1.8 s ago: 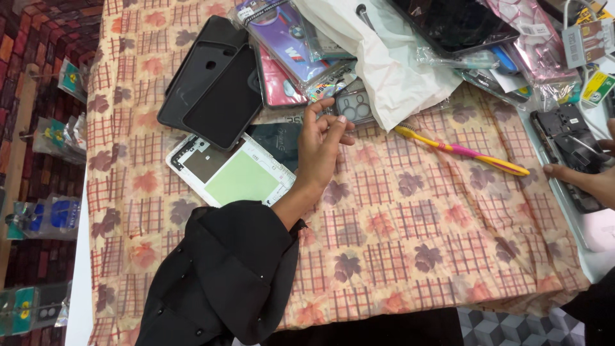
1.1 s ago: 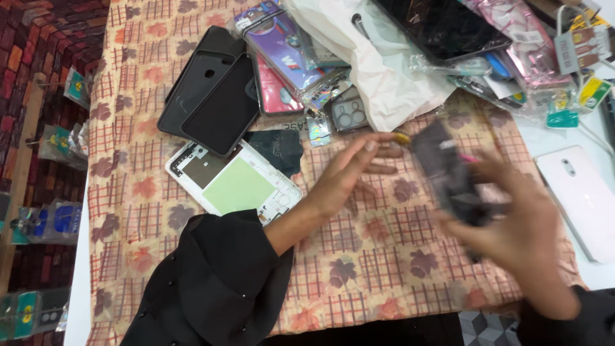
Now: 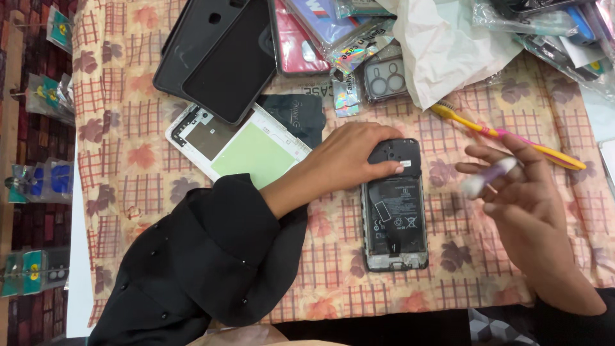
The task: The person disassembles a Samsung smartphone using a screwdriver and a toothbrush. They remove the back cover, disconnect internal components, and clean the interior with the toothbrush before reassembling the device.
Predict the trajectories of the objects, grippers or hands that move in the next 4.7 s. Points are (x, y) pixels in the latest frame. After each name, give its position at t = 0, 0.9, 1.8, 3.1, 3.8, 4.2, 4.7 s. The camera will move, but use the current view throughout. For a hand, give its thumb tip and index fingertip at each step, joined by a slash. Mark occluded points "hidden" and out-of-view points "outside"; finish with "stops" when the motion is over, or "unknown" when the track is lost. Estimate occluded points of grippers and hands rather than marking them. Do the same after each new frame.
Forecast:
purple and white screwdriver: (491, 176) (528, 142) (499, 102) (445, 102) (452, 106) (450, 111) (437, 110)
left hand: (398, 171)/(400, 137) (382, 168)/(402, 139) (382, 170)/(399, 139) (388, 172)/(396, 142) (388, 174)/(392, 123) stops
right hand: (483, 202)/(501, 144) (482, 145)/(466, 158) (472, 121)/(466, 96) (426, 129)/(495, 75) (428, 133)/(496, 81) (423, 136)/(460, 86) (417, 140)/(471, 82)

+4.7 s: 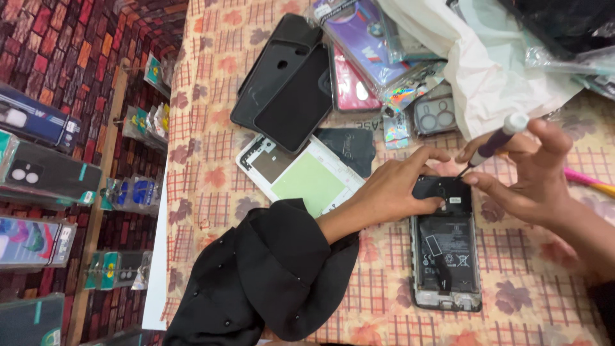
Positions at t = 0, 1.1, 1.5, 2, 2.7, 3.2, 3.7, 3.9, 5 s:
opened smartphone with exposed battery: (445, 244) (454, 235) (443, 240) stops
purple and white screwdriver: (492, 146) (499, 159) (497, 165) (528, 162) (485, 174) (488, 176) (491, 177) (494, 172) (490, 185)
black plastic motherboard cover: (443, 195) (452, 176) (441, 192) (441, 193) (441, 193) (444, 189) (446, 164) (448, 161) (443, 158)
left hand: (438, 207)/(442, 157) (389, 200)/(443, 156) (431, 210)/(433, 157) (428, 213)/(422, 178) (428, 211)/(430, 169) (437, 188)/(436, 175) (420, 169)/(432, 153) (424, 165)/(433, 154) (420, 159)/(415, 162)
right hand: (470, 173)/(527, 122) (503, 168)/(546, 144) (492, 178)/(542, 157) (509, 170)/(553, 155) (459, 208)/(453, 149) (467, 192)/(454, 156) (482, 179)/(468, 161) (487, 173)/(474, 154) (493, 190)/(464, 167)

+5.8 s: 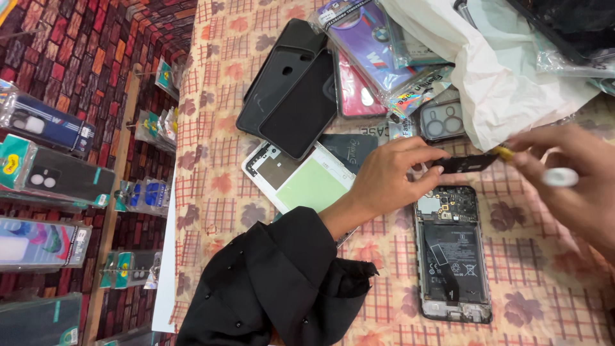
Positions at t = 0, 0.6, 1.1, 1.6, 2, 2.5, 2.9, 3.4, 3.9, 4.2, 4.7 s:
purple and white screwdriver: (548, 173) (568, 205) (519, 190) (511, 196) (510, 188) (509, 193) (507, 194) (507, 191) (512, 193) (512, 192) (517, 186)
black plastic motherboard cover: (463, 164) (444, 158) (433, 156) (429, 155) (423, 153) (425, 154) (425, 155) (427, 156) (429, 162) stops
left hand: (439, 170)/(444, 155) (446, 169)/(449, 153) (438, 161)/(447, 139) (437, 161)/(442, 142) (434, 159)/(437, 140) (435, 161)/(437, 141) (434, 162)/(436, 142) (435, 161)/(436, 142) (440, 163)/(435, 154) (442, 167)/(438, 157) (444, 168)/(441, 153)
right hand: (510, 162)/(508, 142) (558, 174)/(542, 167) (493, 192)/(501, 174) (488, 199)/(495, 180) (490, 191)/(502, 177) (487, 193)/(499, 182) (489, 196)/(497, 185) (496, 195)/(496, 181) (497, 197)/(501, 185) (504, 201)/(533, 187) (513, 198)/(552, 185)

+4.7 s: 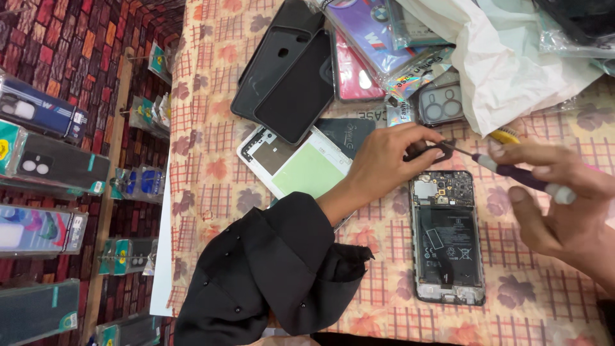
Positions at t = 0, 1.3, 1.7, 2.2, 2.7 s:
purple and white screwdriver: (512, 173) (555, 153) (566, 152) (583, 135) (536, 164)
black plastic motherboard cover: (429, 150) (435, 151) (441, 149) (453, 145) (435, 144)
left hand: (440, 155)/(438, 141) (436, 169)/(440, 160) (432, 166)/(441, 157) (447, 161)/(455, 144) (445, 155)/(452, 136)
right hand: (508, 185)/(547, 172) (547, 156)/(576, 124) (548, 154)/(579, 120) (562, 152)/(574, 130) (514, 168)/(541, 161)

